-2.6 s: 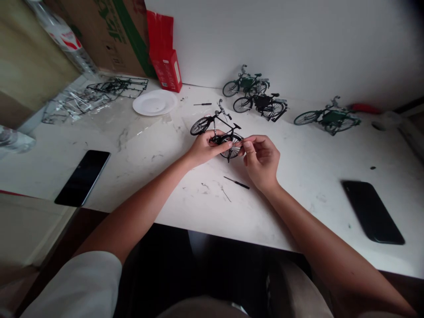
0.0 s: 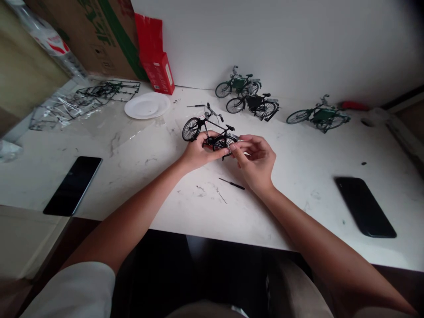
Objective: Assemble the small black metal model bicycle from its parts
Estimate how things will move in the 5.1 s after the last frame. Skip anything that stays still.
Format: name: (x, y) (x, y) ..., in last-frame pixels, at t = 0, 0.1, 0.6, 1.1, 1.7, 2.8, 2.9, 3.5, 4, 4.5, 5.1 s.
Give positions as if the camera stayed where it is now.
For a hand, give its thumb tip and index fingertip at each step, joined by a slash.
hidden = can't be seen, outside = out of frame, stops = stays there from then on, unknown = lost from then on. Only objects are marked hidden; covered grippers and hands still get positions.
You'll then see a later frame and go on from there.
black model bicycle: (211, 133) (211, 133) (211, 134) (210, 135) (210, 135) (209, 136) (209, 136) (209, 135) (210, 136) (204, 130) (204, 127)
left hand: (228, 150)/(220, 139) (229, 150)/(221, 139) (231, 150)/(224, 139) (229, 150)/(224, 137) (227, 151)/(221, 137) (229, 151)/(223, 138) (229, 151)/(222, 138) (228, 151)/(221, 137) (229, 152)/(223, 138) (223, 136)/(219, 133) (218, 134)/(214, 131)
right hand: (234, 145)/(242, 140) (235, 145)/(247, 138) (238, 144)/(251, 139) (238, 143)/(250, 139) (235, 145)/(253, 152) (235, 144)/(240, 135) (235, 144)/(239, 136) (232, 144)/(238, 133) (233, 144)/(236, 140) (243, 139)/(244, 143) (250, 154)/(250, 157)

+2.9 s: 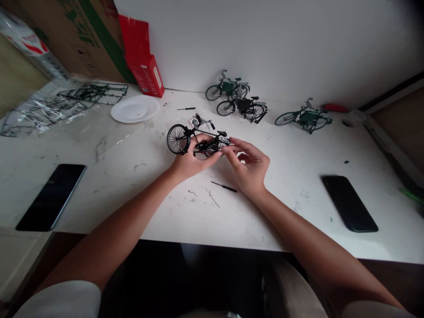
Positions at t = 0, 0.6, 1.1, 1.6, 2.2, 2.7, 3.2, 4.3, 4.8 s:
black model bicycle: (199, 140) (199, 139) (200, 139) (194, 133) (194, 130) (194, 131) (191, 131) (159, 104) (184, 127)
left hand: (220, 154)/(213, 141) (219, 154)/(212, 140) (220, 155)/(213, 141) (213, 139)/(209, 136) (208, 137)/(204, 134) (208, 137)/(206, 135) (205, 135)/(203, 132) (174, 107)/(172, 107) (202, 132)/(198, 129)
right hand: (225, 147)/(229, 139) (222, 147)/(228, 136) (223, 148)/(226, 143) (233, 142)/(235, 145) (241, 156)/(241, 159) (238, 159)/(238, 160) (221, 147)/(223, 151) (235, 137)/(231, 138) (228, 141)/(225, 141)

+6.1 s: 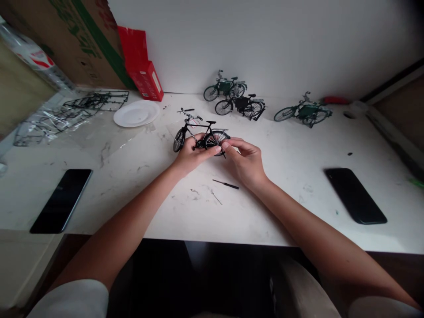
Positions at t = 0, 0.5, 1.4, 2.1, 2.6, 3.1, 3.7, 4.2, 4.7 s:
black model bicycle: (201, 136) (201, 136) (201, 137) (201, 137) (202, 139) (202, 139) (202, 139) (180, 125) (178, 125)
left hand: (220, 147)/(217, 139) (223, 150)/(217, 140) (221, 151)/(215, 141) (222, 151)/(215, 142) (221, 150)/(218, 142) (223, 151)/(220, 143) (225, 151)/(220, 143) (206, 130)/(199, 124) (199, 130)/(193, 122)
right hand: (223, 144)/(223, 144) (225, 146)/(231, 145) (224, 146)/(231, 143) (225, 144)/(229, 138) (228, 141)/(230, 137) (229, 141)/(230, 136) (229, 140)/(229, 136) (213, 158)/(214, 159) (191, 188)/(190, 191)

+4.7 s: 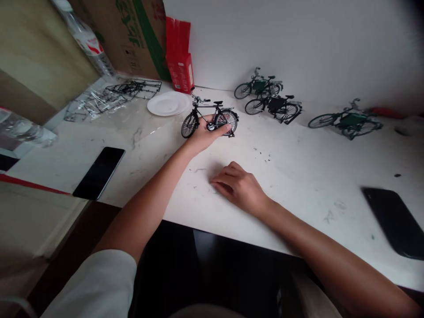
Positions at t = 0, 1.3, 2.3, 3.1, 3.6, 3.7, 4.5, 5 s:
black model bicycle: (209, 118) (220, 130) (234, 138) (231, 141) stops
left hand: (231, 126)/(223, 117) (243, 139)/(236, 132) (261, 148)/(256, 141) (259, 151)/(257, 145) (256, 153)/(254, 147) (255, 154)/(253, 147) (257, 153)/(255, 146) (258, 153)/(257, 145)
right hand: (215, 182)/(212, 184) (231, 168)/(231, 170) (264, 144)/(260, 145) (256, 146)/(254, 149) (253, 147)/(253, 151) (255, 147)/(253, 151) (256, 150)/(255, 151) (254, 151)/(254, 149)

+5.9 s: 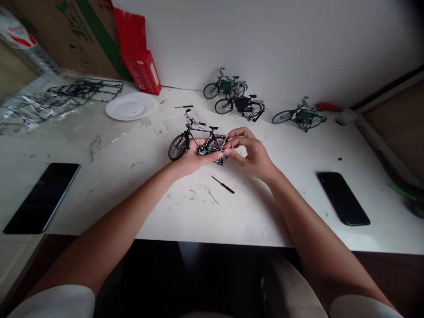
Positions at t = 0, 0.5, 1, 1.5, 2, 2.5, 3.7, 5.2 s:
black model bicycle: (199, 142) (199, 141) (199, 142) (199, 142) (198, 141) (195, 137) (185, 132) (192, 139)
small black screwdriver: (223, 185) (223, 185) (223, 185) (223, 185) (223, 185) (223, 185) (227, 142) (231, 148)
left hand: (226, 154)/(226, 145) (226, 151)/(224, 143) (225, 151)/(223, 144) (224, 151)/(221, 143) (223, 150)/(220, 144) (218, 142)/(213, 138) (206, 134)/(201, 130) (214, 144)/(211, 140)
right hand: (223, 153)/(224, 150) (224, 149)/(224, 150) (226, 150)/(225, 150) (224, 150)/(224, 149) (223, 148)/(223, 148) (238, 132)/(236, 136) (227, 144)/(224, 142) (224, 149)/(221, 147)

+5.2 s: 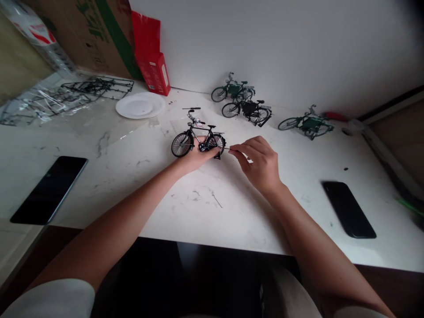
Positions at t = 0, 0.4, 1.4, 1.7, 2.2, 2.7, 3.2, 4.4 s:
left hand: (220, 147)/(216, 142) (220, 148)/(216, 143) (220, 148)/(216, 144) (221, 150)/(219, 146) (219, 148)/(217, 144) (219, 148)/(217, 144) (223, 153)/(222, 150) (219, 147)/(218, 149)
right hand: (230, 152)/(228, 150) (230, 153)/(230, 152) (231, 152)/(231, 151) (230, 151)/(233, 154) (232, 148)/(234, 152) (231, 149)/(233, 152) (232, 149)/(241, 161) (233, 153)/(236, 154)

